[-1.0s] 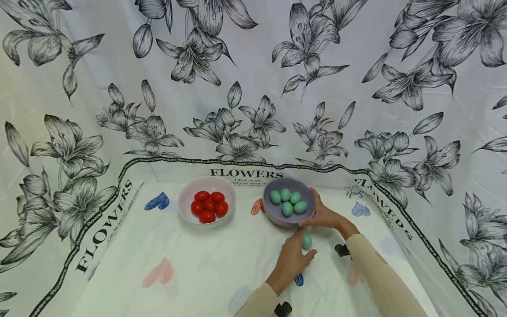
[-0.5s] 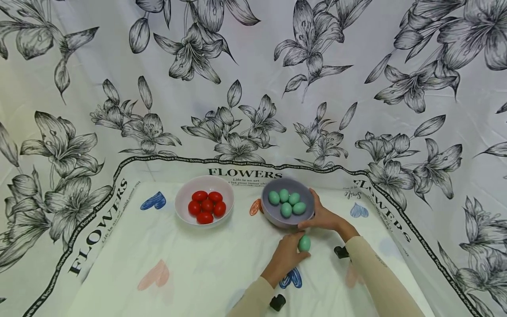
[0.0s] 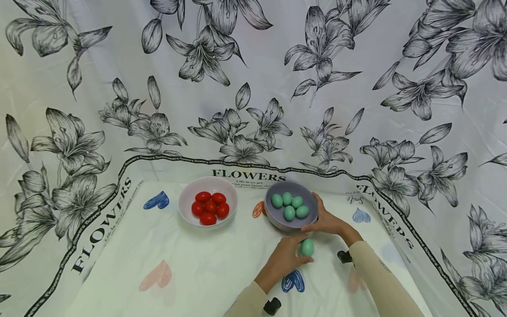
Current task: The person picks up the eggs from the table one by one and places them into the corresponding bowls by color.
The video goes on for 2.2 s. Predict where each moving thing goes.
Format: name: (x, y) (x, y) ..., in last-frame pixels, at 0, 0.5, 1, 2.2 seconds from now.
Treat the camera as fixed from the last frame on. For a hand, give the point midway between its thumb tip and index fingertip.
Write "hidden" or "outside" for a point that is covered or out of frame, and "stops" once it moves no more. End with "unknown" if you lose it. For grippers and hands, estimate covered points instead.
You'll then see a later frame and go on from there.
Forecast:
mint green egg: (307, 247) (290, 215) (286, 201) hidden
left hand: (307, 248) (290, 217) (285, 202) (282, 214)

